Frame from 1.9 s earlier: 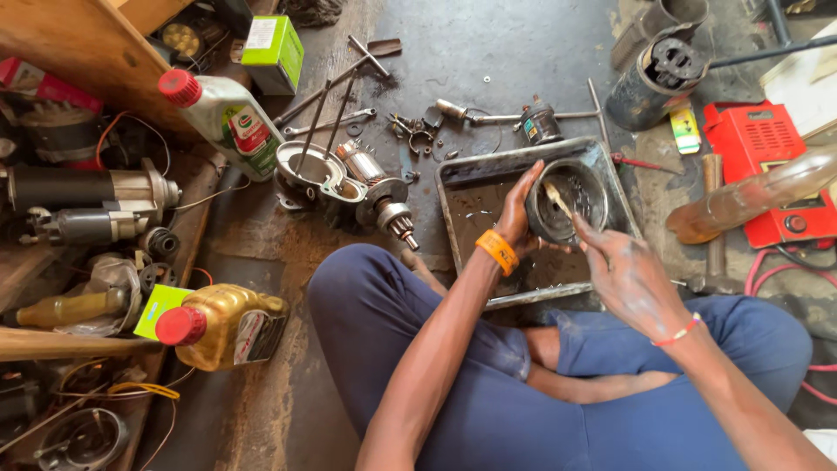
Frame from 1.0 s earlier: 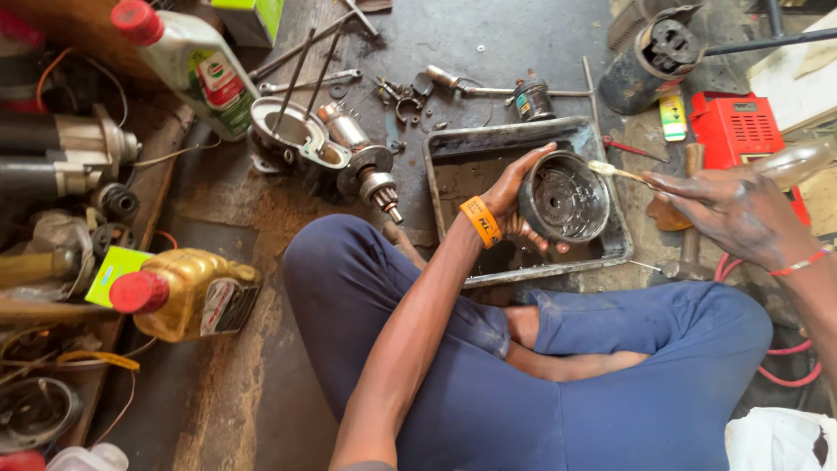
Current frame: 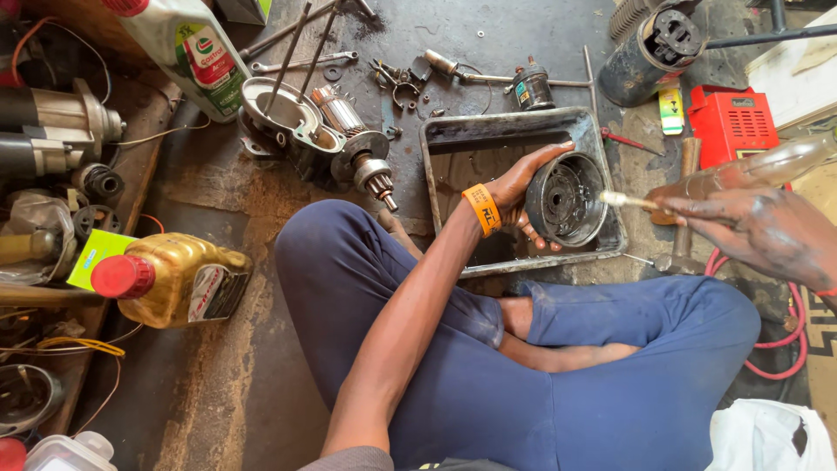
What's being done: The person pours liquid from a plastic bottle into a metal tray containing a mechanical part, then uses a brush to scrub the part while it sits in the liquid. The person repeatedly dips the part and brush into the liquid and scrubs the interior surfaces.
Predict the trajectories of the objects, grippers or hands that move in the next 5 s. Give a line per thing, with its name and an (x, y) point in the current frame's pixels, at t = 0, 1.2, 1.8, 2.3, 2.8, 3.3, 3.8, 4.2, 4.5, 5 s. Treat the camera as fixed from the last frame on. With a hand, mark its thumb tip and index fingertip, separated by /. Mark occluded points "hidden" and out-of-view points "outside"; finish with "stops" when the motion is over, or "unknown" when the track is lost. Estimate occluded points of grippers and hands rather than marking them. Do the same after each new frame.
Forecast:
round metal motor end cap: (566, 199) (574, 204) (578, 194) (576, 192) (563, 169) (558, 159) (555, 166) (558, 166) (559, 169) (549, 170)
white toothbrush: (637, 203) (643, 202) (635, 182) (616, 231) (566, 229) (593, 191) (556, 212) (573, 206) (563, 209) (556, 217)
left hand: (569, 144)/(587, 202) (576, 147)/(592, 193) (568, 141)/(595, 168) (567, 140)/(593, 146) (539, 133)/(560, 121) (546, 128)/(566, 130) (520, 119)/(547, 118) (517, 127)/(544, 123) (524, 131)/(550, 133) (524, 131)/(551, 139)
right hand: (687, 230)/(669, 204) (704, 226)/(677, 201) (689, 221)/(663, 193) (658, 259)/(650, 254) (583, 267)/(568, 234) (609, 235)/(601, 202) (579, 238)/(567, 201) (598, 228)/(582, 200) (584, 234)/(571, 196) (582, 246)/(576, 236)

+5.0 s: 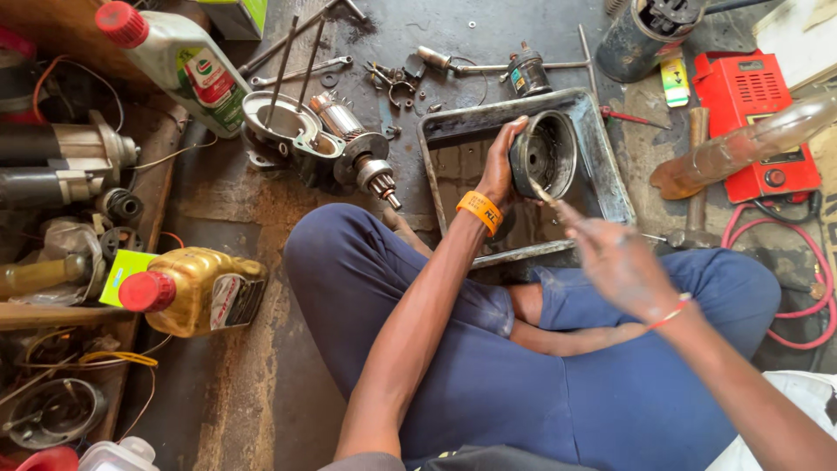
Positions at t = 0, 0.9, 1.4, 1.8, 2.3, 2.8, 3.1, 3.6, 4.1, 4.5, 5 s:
round metal motor end cap: (544, 156) (529, 152) (530, 159) (536, 170) (531, 167) (533, 153) (535, 150) (544, 154) (537, 166) (532, 166) (530, 160)
white toothbrush: (553, 203) (525, 175) (537, 177) (528, 182) (536, 182) (551, 189) (557, 169) (555, 186) (536, 193) (528, 193) (526, 194)
left hand: (516, 119)/(544, 125) (499, 124)/(515, 115) (505, 119)/(527, 129) (517, 123)/(534, 143) (512, 122)/(536, 139) (505, 116)/(530, 128) (512, 123)/(531, 126) stops
right hand: (581, 230)/(575, 221) (548, 193)/(534, 163) (558, 207)/(541, 175) (547, 199)/(538, 167) (557, 212)/(541, 188) (568, 220)/(559, 203) (568, 202)/(561, 174) (574, 211)/(564, 203) (552, 217)/(540, 183) (543, 205)/(539, 184) (544, 216)/(539, 192)

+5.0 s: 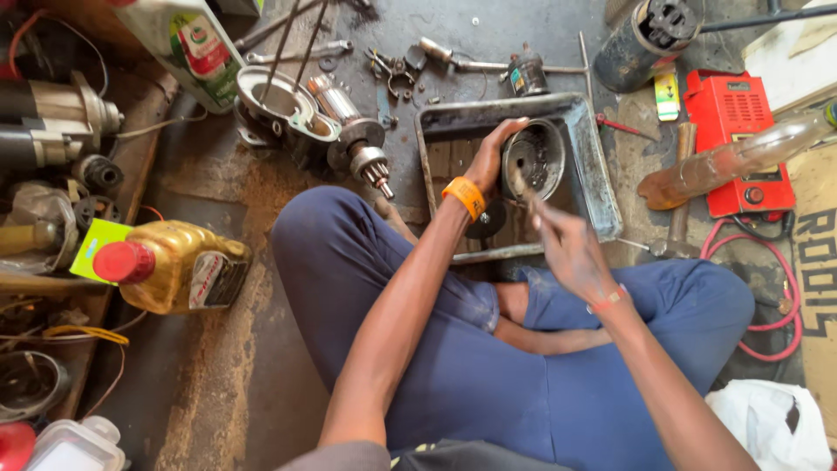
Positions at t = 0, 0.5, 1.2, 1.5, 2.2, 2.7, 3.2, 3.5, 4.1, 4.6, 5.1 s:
round metal motor end cap: (534, 161) (531, 174) (530, 159) (558, 195) (550, 188) (552, 180) (544, 170) (538, 179) (547, 177) (539, 173) (540, 186)
white toothbrush: (528, 195) (624, 172) (630, 183) (627, 182) (584, 195) (554, 201) (558, 180) (534, 199) (544, 210) (543, 193) (542, 193)
left hand: (520, 120)/(539, 131) (538, 211)/(532, 149) (544, 156)/(521, 145) (581, 210)/(554, 184) (525, 150)/(527, 157) (527, 137)/(530, 142) (517, 132)/(516, 151) (513, 135)/(511, 156) (519, 134)/(518, 159) (515, 136)/(519, 163) (522, 144)/(520, 170)
right hand: (545, 218)/(541, 194) (626, 202)/(623, 181) (634, 207)/(628, 187) (633, 205)/(626, 188) (606, 222)/(595, 198) (577, 222)/(558, 196) (575, 210)/(565, 188) (555, 216)/(543, 194) (559, 222)/(546, 203) (562, 222)/(548, 199) (560, 214)/(549, 194)

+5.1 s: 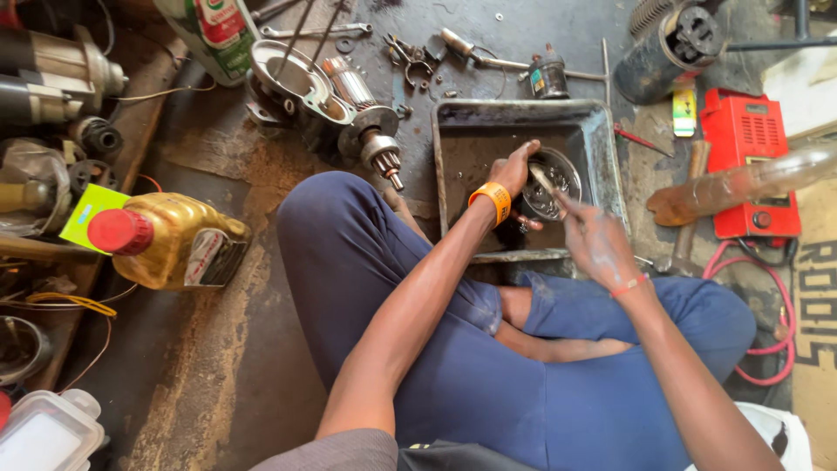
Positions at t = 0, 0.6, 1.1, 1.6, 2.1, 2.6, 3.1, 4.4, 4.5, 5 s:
round metal motor end cap: (548, 183) (548, 187) (547, 178) (554, 170) (555, 173) (549, 172) (558, 172) (574, 137) (580, 123) (613, 122)
white toothbrush: (552, 190) (556, 183) (574, 190) (577, 197) (564, 186) (552, 192) (577, 203) (584, 214) (585, 220) (591, 221)
left hand: (534, 138)/(528, 165) (532, 147)/(534, 178) (533, 137)/(537, 155) (534, 126)/(530, 155) (534, 131)/(532, 169) (534, 132)/(534, 168) (545, 125)/(532, 156) (585, 125)/(553, 111) (591, 124)/(577, 97) (618, 160)/(644, 91)
right hand: (569, 213)/(559, 192) (564, 203)/(556, 187) (591, 217)/(577, 197) (589, 225)/(576, 202) (581, 220)/(574, 197) (576, 224)/(559, 199) (582, 229)/(569, 207) (597, 245)/(587, 222) (600, 252)/(589, 229) (601, 250)/(594, 228)

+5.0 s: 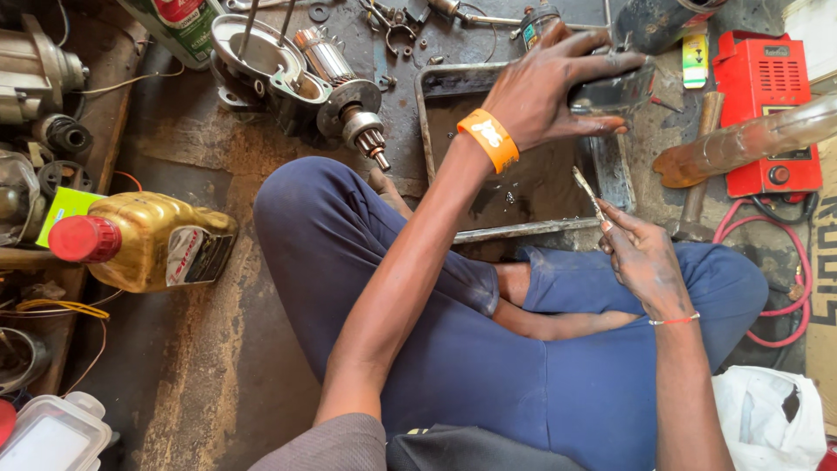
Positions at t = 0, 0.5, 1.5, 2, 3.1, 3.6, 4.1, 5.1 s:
round metal motor end cap: (612, 89) (568, 132) (562, 163) (559, 162) (552, 166) (541, 169) (541, 151) (557, 141)
white toothbrush: (592, 196) (624, 194) (555, 188) (546, 187) (554, 179) (536, 202) (559, 168) (548, 156)
left hand: (618, 130)/(645, 53) (597, 153)/(586, 108) (541, 107)/(534, 156) (539, 107)/(535, 139) (534, 114)/(529, 142) (534, 102)/(530, 136) (530, 101)/(526, 141) (537, 93)/(528, 116)
right hand: (603, 227)/(596, 203) (629, 226)/(624, 202) (578, 211)/(562, 184) (564, 205)/(542, 178) (564, 198)/(547, 177) (558, 217)/(543, 195) (572, 190)/(563, 167) (559, 179)/(559, 158)

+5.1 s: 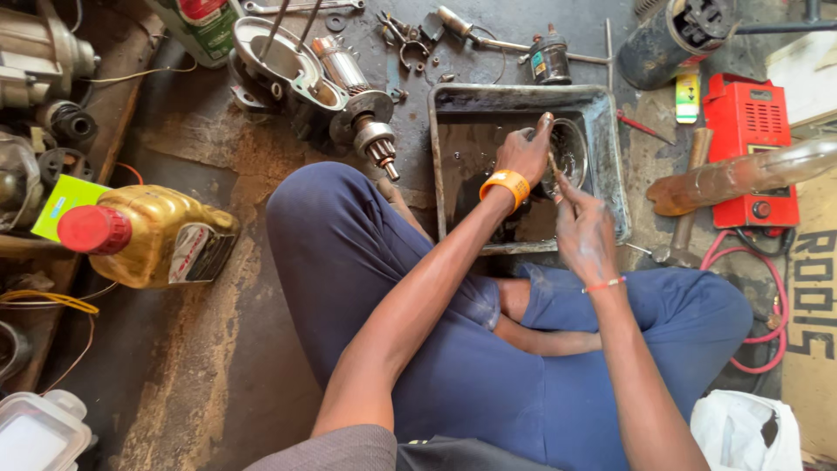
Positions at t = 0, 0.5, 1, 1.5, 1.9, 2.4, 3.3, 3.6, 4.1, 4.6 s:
white toothbrush: (556, 171) (564, 160) (569, 153) (555, 186) (580, 169) (570, 183) (560, 188) (545, 201) (549, 199) (571, 181)
left hand: (546, 110)/(533, 131) (550, 113)/(542, 144) (552, 113)/(533, 137) (550, 107)/(529, 127) (548, 106)/(538, 139) (551, 111)/(531, 131) (550, 116)/(539, 154) (549, 112)/(526, 130) (550, 109)/(531, 130) (548, 105)/(527, 123)
right hand: (566, 194)/(566, 174) (569, 185)/(566, 162) (578, 184)/(572, 160) (559, 198)/(553, 174) (594, 194)/(587, 169) (579, 209)/(572, 182) (567, 198)/(564, 177) (565, 217)/(557, 193) (561, 216)/(553, 191) (575, 208)/(571, 187)

